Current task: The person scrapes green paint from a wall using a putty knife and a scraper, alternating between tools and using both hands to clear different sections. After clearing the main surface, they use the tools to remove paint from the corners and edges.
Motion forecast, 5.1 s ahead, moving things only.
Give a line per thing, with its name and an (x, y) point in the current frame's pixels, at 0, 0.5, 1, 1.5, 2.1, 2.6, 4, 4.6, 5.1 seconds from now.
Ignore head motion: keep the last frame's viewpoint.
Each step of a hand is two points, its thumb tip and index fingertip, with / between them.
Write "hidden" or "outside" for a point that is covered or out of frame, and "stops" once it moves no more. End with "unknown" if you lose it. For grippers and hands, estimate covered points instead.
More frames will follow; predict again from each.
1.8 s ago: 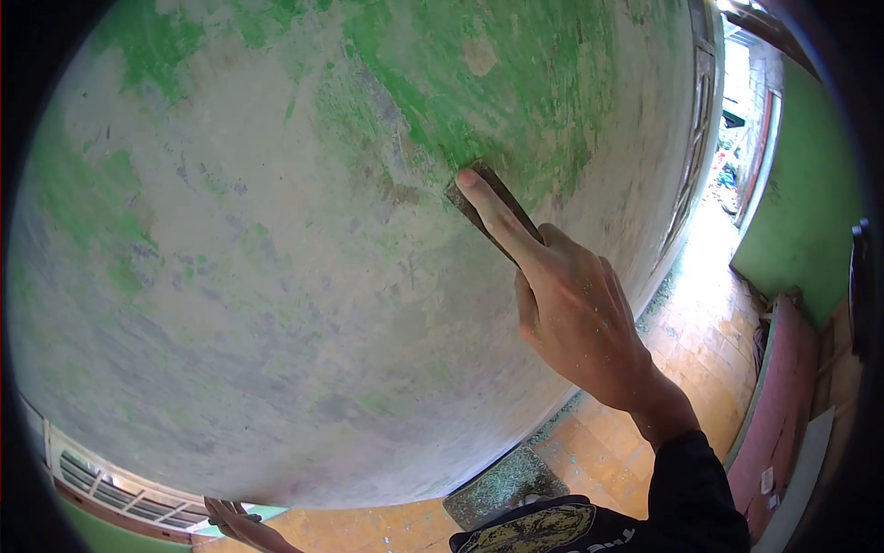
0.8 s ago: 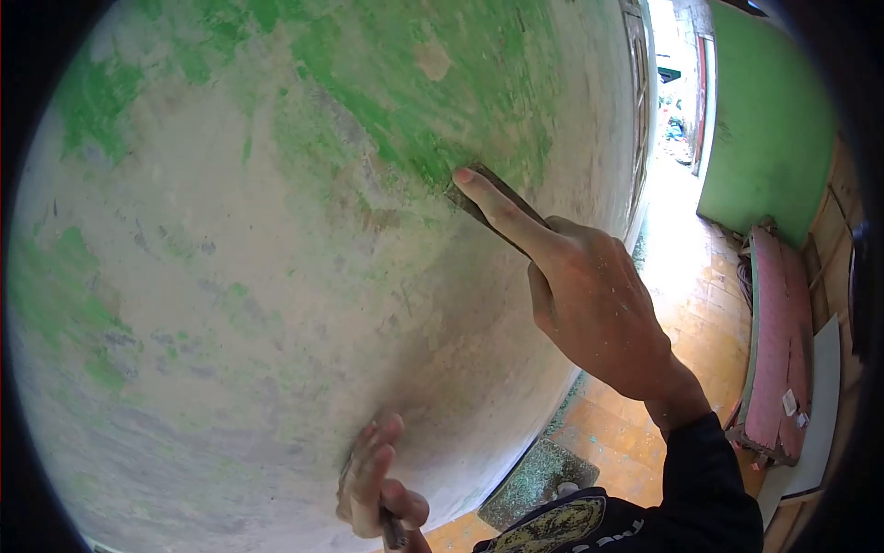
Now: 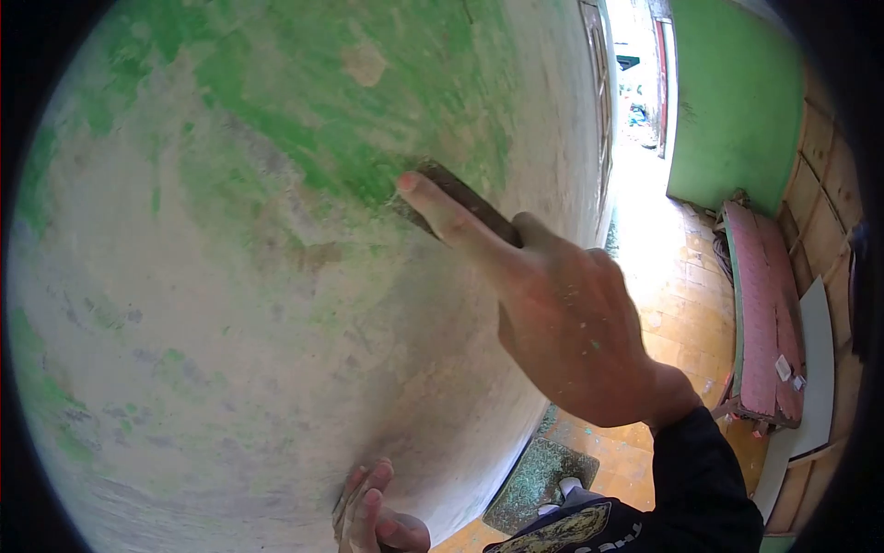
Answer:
wide putty knife with dark handle: (467, 214) (481, 199) (464, 223) (462, 226) (441, 268) (435, 215) hidden outside hidden
narrow scraper with metal tube handle: (376, 539) (390, 548) (397, 546) (402, 548) outside (432, 543) hidden outside outside
left hand: (374, 523)/(362, 486) (374, 515)/(356, 480) (380, 511)/(372, 473) (379, 511)/(376, 473) (364, 528)/(357, 490) (440, 509)/(444, 489) unknown
right hand: (521, 268)/(430, 184) (495, 244)/(430, 149) (501, 279)/(434, 193) (520, 279)/(432, 195) (494, 291)/(374, 215) (463, 261)/(378, 171) unknown

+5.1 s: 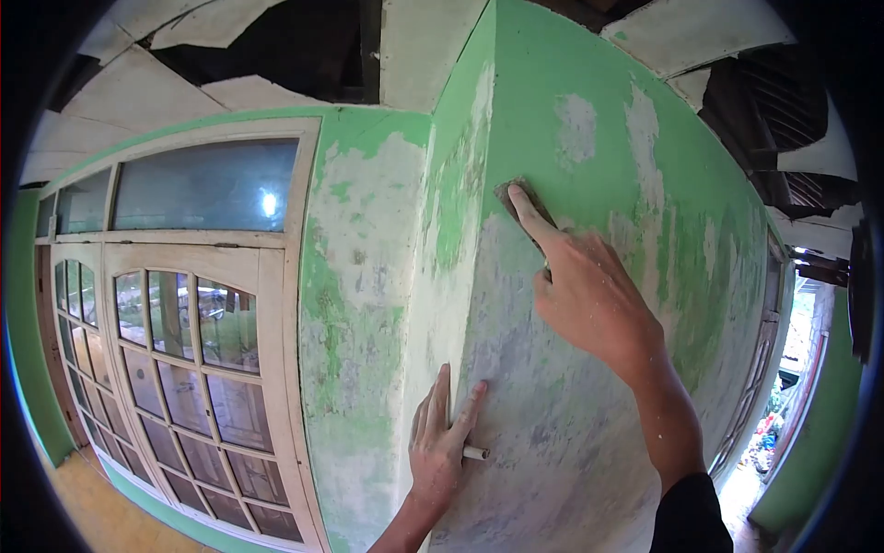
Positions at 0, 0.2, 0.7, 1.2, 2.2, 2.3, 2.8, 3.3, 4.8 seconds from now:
wide putty knife with dark handle: (536, 224) (531, 258) (525, 246) (507, 254) (512, 253) (511, 255) (510, 260) (509, 267) outside
left hand: (466, 421)/(480, 384) (471, 420)/(480, 383) (471, 417)/(482, 381) (467, 419)/(482, 383) (467, 423)/(468, 378) (468, 427)/(467, 380) (473, 428)/(452, 374) (483, 437)/(458, 378) outside
right hand: (557, 273)/(538, 198) (551, 300)/(533, 229) (546, 286)/(524, 222) (537, 292)/(507, 233) (540, 287)/(513, 229) (539, 293)/(512, 236) (537, 286)/(508, 244) (539, 296)/(519, 276) outside

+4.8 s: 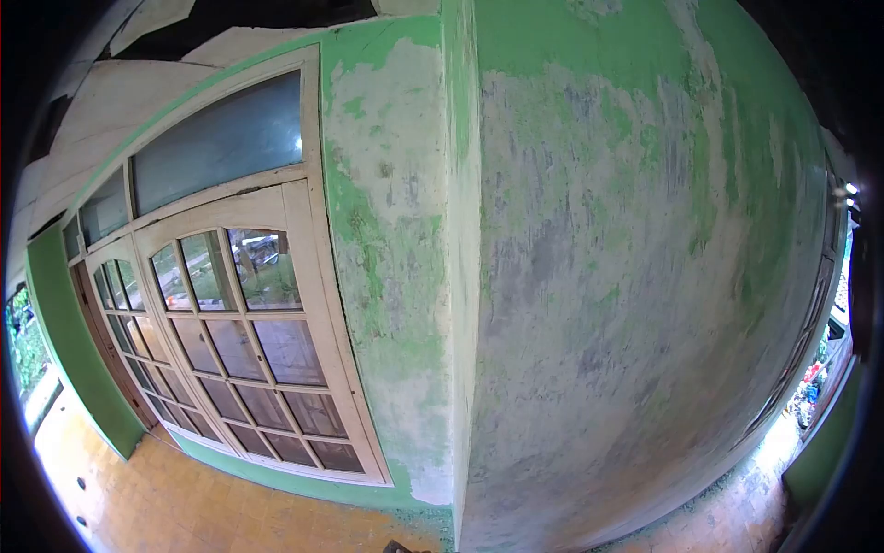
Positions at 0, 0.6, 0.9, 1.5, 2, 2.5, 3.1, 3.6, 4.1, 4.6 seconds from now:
wide putty knife with dark handle: (396, 547) (394, 543) (351, 458) (448, 125) (464, 114) (471, 110) (483, 88) (467, 117) (467, 142) (464, 132)
narrow scraper with metal tube handle: hidden (511, 478) (670, 192) (626, 116) stops
left hand: (406, 549)/(422, 542) (384, 523)/(401, 535) (362, 427)/(295, 393) (474, 150)/(458, 68) (474, 137)/(490, 64) (471, 137)/(490, 75) (475, 113)/(515, 59) (470, 161)/(479, 114) (462, 179)/(499, 111) (447, 148)/(489, 80)
right hand: outside (507, 484)/(503, 469) (681, 222)/(664, 158) (641, 144)/(601, 92) (638, 143)/(595, 94) (637, 144)/(591, 97) (635, 146)/(593, 100) (645, 151)/(607, 100) (645, 142)/(608, 94) (646, 142)/(605, 98)

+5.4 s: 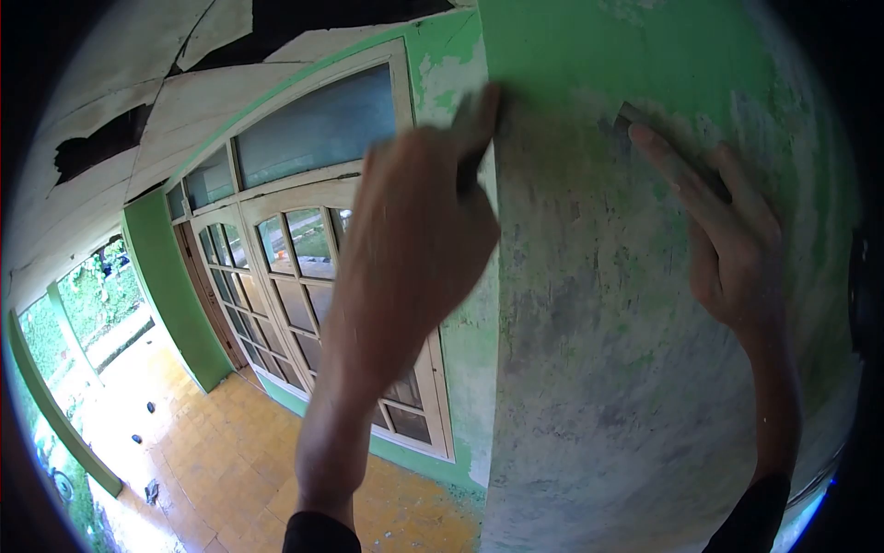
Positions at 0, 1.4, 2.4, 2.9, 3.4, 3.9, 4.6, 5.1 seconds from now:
wide putty knife with dark handle: (466, 163) (496, 170) (500, 208) (500, 171) (461, 197) (465, 163) (474, 179) (470, 194)
narrow scraper with metal tube handle: (681, 156) (696, 162) (702, 162) (701, 161) (700, 162) (701, 160) (704, 163) (706, 167)
left hand: (456, 165)/(486, 102) (491, 204)/(508, 135) (488, 201)/(522, 120) (471, 162)/(496, 80) (465, 208)/(487, 109) (468, 195)/(498, 109) (457, 176)/(478, 128) (470, 219)/(480, 183)
right hand: (708, 193)/(652, 133) (715, 200)/(665, 136) (717, 195)/(671, 132) (717, 196)/(673, 135) (722, 196)/(683, 137) (720, 199)/(678, 136) (721, 201)/(680, 137) (725, 204)/(685, 140)

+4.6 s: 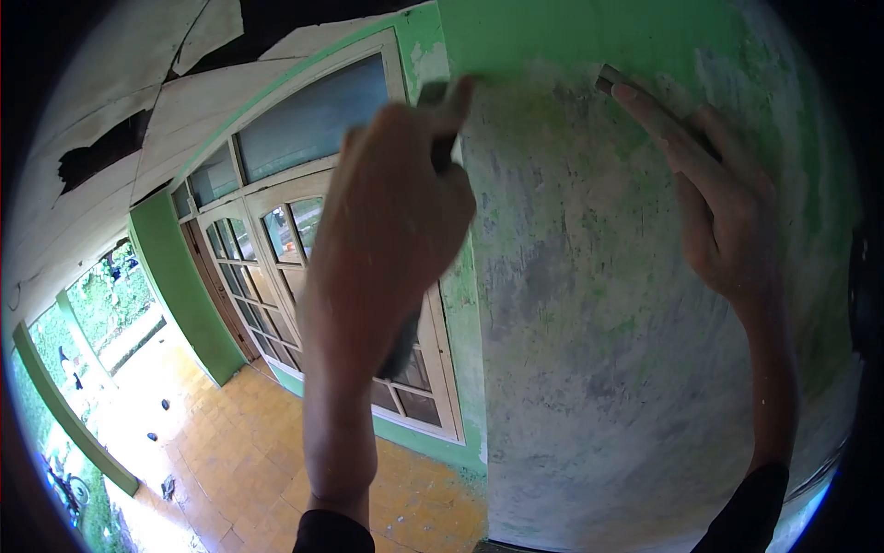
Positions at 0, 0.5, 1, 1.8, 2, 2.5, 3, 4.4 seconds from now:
wide putty knife with dark handle: (437, 152) (436, 166) (433, 174) (450, 176) (449, 154) (444, 135) (441, 125) (473, 141)
narrow scraper with metal tube handle: (663, 118) (666, 121) (671, 120) (672, 122) (673, 127) (678, 128) (677, 131) (717, 146)
left hand: (419, 150)/(439, 106) (435, 189)/(447, 156) (432, 192)/(442, 156) (454, 204)/(474, 138) (459, 187)/(481, 109) (440, 135)/(455, 81) (431, 141)/(443, 97) (466, 173)/(485, 119)
right hand: (689, 156)/(632, 93) (694, 159)/(636, 94) (696, 158)/(641, 93) (697, 160)/(637, 90) (698, 172)/(636, 96) (700, 171)/(644, 96) (699, 177)/(644, 104) (731, 186)/(690, 109)

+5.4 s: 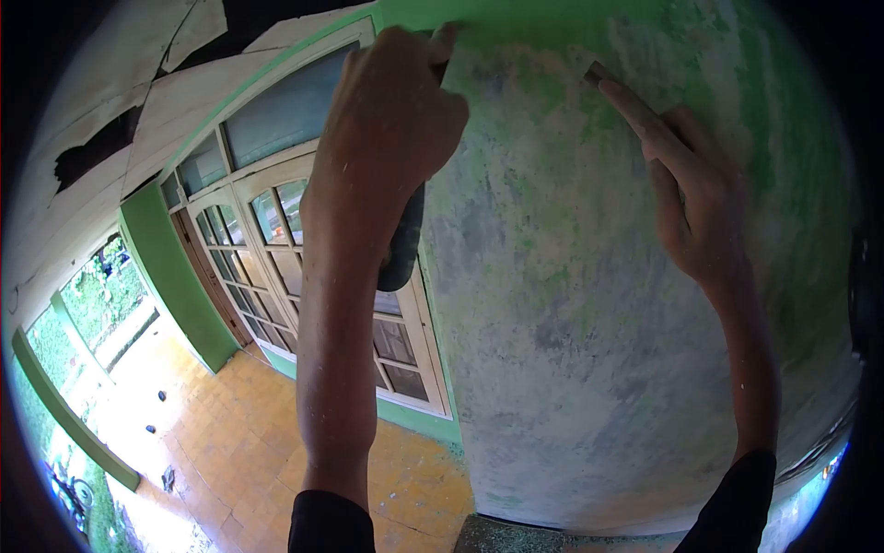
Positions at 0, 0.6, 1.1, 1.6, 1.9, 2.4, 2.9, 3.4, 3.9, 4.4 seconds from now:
wide putty knife with dark handle: (428, 104) (382, 512) (436, 461) (430, 426) (454, 405) (582, 121) (584, 79) (571, 78) (530, 40) (560, 103)
narrow scraper with metal tube handle: (642, 116) (672, 136) (489, 444) (445, 429) (432, 387) (428, 325) stops
left hand: (425, 95)/(439, 60) (389, 501)/(395, 512) (435, 450)/(459, 434) (438, 429)/(459, 421) (444, 414)/(456, 374) (473, 327)/(432, 293) (477, 329)/(438, 293) stops
right hand: (668, 155)/(614, 86) (686, 168)/(647, 102) (503, 465)/(470, 434) (435, 463)/(438, 422) (459, 435)/(471, 388) (620, 163)/(561, 69) (620, 114)/(581, 57) (592, 102)/(580, 65) (576, 83)/(529, 19) (584, 143)/(559, 82)

